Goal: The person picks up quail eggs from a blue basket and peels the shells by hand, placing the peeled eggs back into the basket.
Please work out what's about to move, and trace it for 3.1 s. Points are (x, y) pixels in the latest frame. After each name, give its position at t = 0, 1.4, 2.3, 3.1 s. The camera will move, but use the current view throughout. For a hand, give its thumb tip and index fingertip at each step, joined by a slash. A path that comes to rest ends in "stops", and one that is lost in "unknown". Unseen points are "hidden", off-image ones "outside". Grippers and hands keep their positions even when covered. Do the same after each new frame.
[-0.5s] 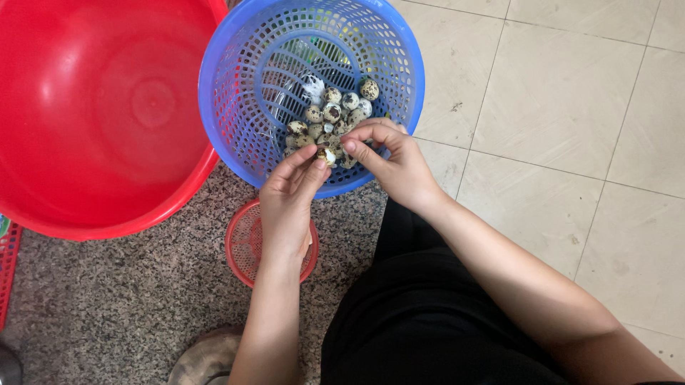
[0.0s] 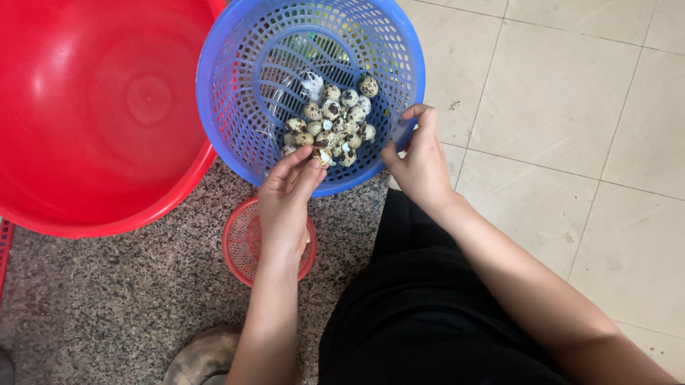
partly peeled speckled quail egg: (322, 157) (344, 165) (323, 160) (329, 162)
left hand: (317, 164)/(312, 150) (339, 175)/(336, 152) (312, 166)/(309, 149) (320, 168)/(320, 147)
right hand: (389, 145)/(408, 116) (359, 160)/(357, 154) (343, 166)/(340, 147) (348, 151)/(354, 146)

